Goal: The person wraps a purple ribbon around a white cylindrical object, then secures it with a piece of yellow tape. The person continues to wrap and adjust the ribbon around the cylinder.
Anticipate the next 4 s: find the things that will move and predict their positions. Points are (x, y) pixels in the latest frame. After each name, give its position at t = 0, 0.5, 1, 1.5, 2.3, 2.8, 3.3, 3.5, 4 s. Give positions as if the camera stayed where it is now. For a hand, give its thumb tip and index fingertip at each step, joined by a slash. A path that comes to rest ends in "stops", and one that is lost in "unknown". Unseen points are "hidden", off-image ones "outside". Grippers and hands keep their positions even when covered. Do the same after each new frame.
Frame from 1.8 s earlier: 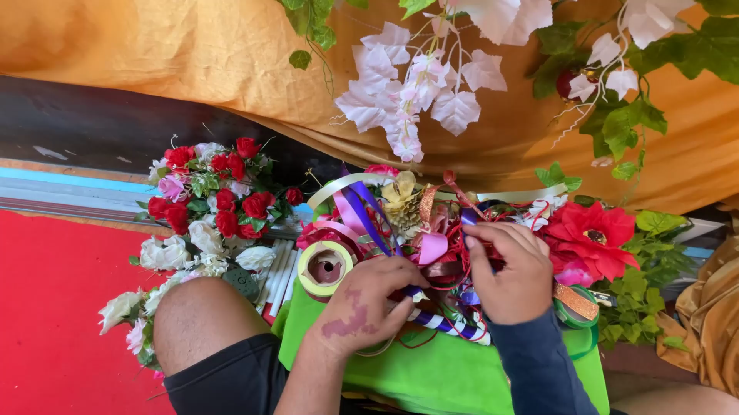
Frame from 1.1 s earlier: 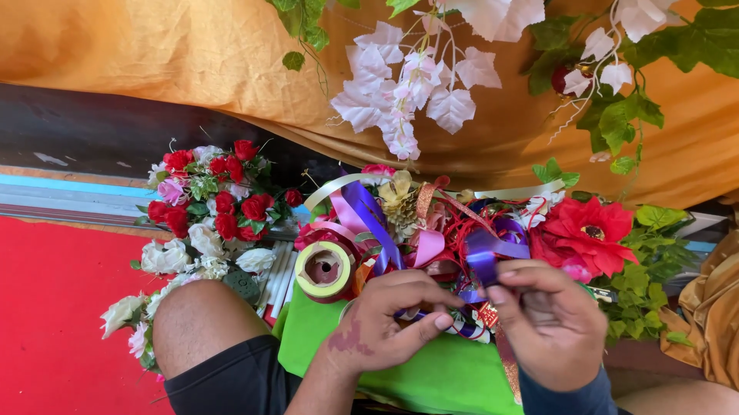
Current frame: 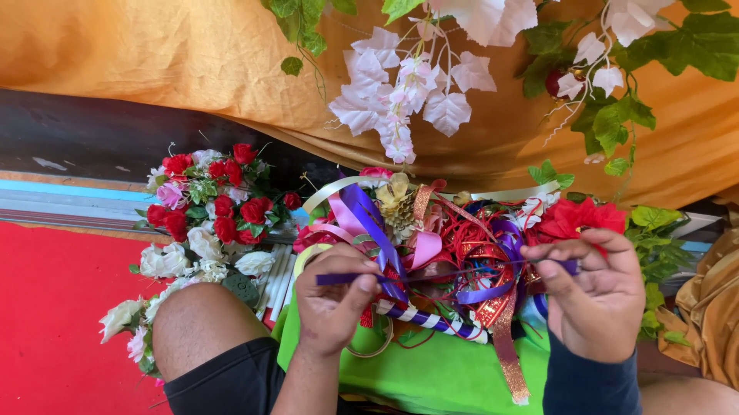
purple satin ribbon strip: (445, 273) (453, 303) (446, 315) (570, 380) (526, 299) (465, 321) (490, 308) (496, 304) (459, 314)
white tube with purple stripes: (434, 322) (434, 322) (444, 323) (449, 323) (441, 325) (410, 340) (437, 321) (436, 317) (426, 301)
left hand: (373, 274)/(375, 270) (439, 306)/(446, 288) (424, 290)/(438, 266) (440, 347)/(435, 322) (435, 340)/(435, 300) (424, 351)/(434, 314) (441, 326)/(439, 304) (431, 300)/(439, 283) (454, 311)/(452, 287)
right hand: (547, 270)/(583, 238) (451, 319)/(471, 262) (459, 319)/(459, 307) (713, 358)/(707, 350) (488, 326)/(496, 299) (440, 366)/(434, 319) (453, 349)/(460, 310) (469, 316)/(460, 295) (461, 305)/(463, 296)

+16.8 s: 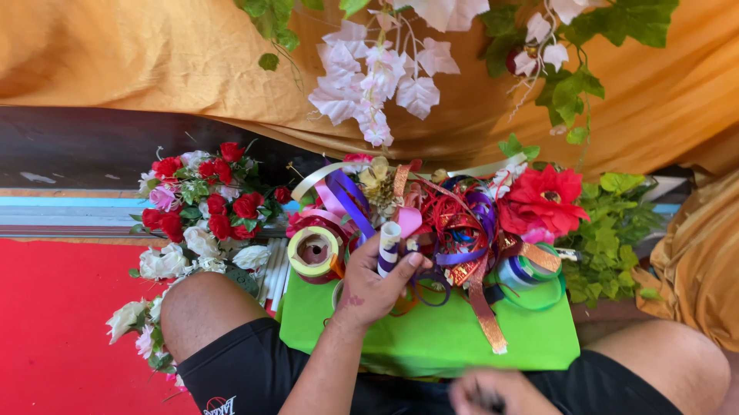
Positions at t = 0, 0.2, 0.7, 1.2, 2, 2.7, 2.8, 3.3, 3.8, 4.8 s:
white tube with purple stripes: (388, 256) (388, 255) (389, 254) (394, 261) (405, 276) (418, 256) (418, 256) (410, 262) (419, 255) (420, 259)
left hand: (418, 254)/(417, 250) (417, 255)/(417, 243) (425, 260)/(414, 246) (384, 248)/(411, 249) (401, 250)/(427, 252) (411, 254)/(433, 253) (407, 255)/(433, 254) (421, 258)/(426, 232) (417, 262)/(428, 237) (418, 269)/(425, 244)

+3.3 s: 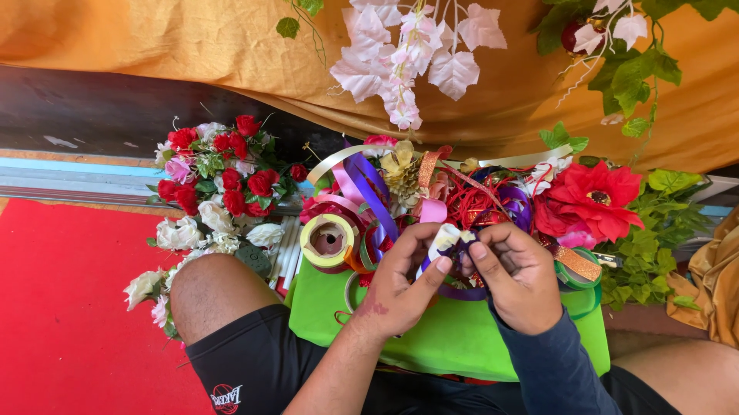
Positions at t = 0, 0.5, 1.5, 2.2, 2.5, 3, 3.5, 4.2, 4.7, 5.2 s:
white tube with purple stripes: (431, 262) (441, 254) (442, 258) (444, 255) (443, 255) (439, 262) (439, 262) (427, 285) stops
left hand: (444, 258)/(451, 230) (438, 261)/(452, 234) (438, 268)/(449, 242) (439, 254)/(449, 242) (431, 254)/(444, 246) (430, 252)/(445, 244) (430, 250)/(447, 243) (430, 245)/(451, 237) (432, 252)/(446, 245) (431, 247)/(438, 253)
right hand: (478, 244)/(473, 248) (471, 256)/(473, 255) (456, 257)/(462, 254) (453, 257)/(460, 255) (452, 258)/(458, 254) (454, 259)/(458, 257) (453, 260)/(457, 259) (450, 261)/(452, 266) (434, 272)/(435, 273) (435, 275)/(437, 273)

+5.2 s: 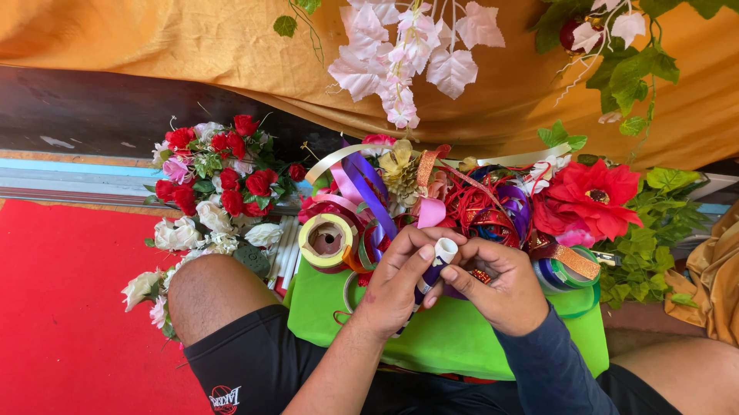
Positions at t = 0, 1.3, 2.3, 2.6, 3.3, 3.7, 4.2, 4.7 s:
purple satin ribbon strip: (450, 284) (433, 253) (416, 251) (423, 243) (331, 205) (363, 215) (382, 220) (418, 228)
white tube with purple stripes: (425, 282) (418, 283) (396, 274) (401, 271) (336, 242) (355, 244) (366, 246) (400, 257)
thin yellow tape roll: (360, 293) (360, 293) (360, 293) (360, 293) (360, 293) (370, 295) (424, 303) (473, 277)
left hand: (429, 246)/(436, 252) (413, 240)/(428, 232) (392, 246)/(409, 237) (401, 249)/(410, 232) (315, 228)/(320, 210) (340, 227)/(349, 212) (359, 230)/(374, 212) (432, 260)/(422, 223)
right hand: (433, 274)/(436, 272) (451, 256)/(448, 255) (420, 319)/(410, 307) (418, 312)/(419, 289) (427, 302)/(431, 297) (384, 314)/(388, 306) (451, 291)/(442, 277) (497, 249)/(477, 243)

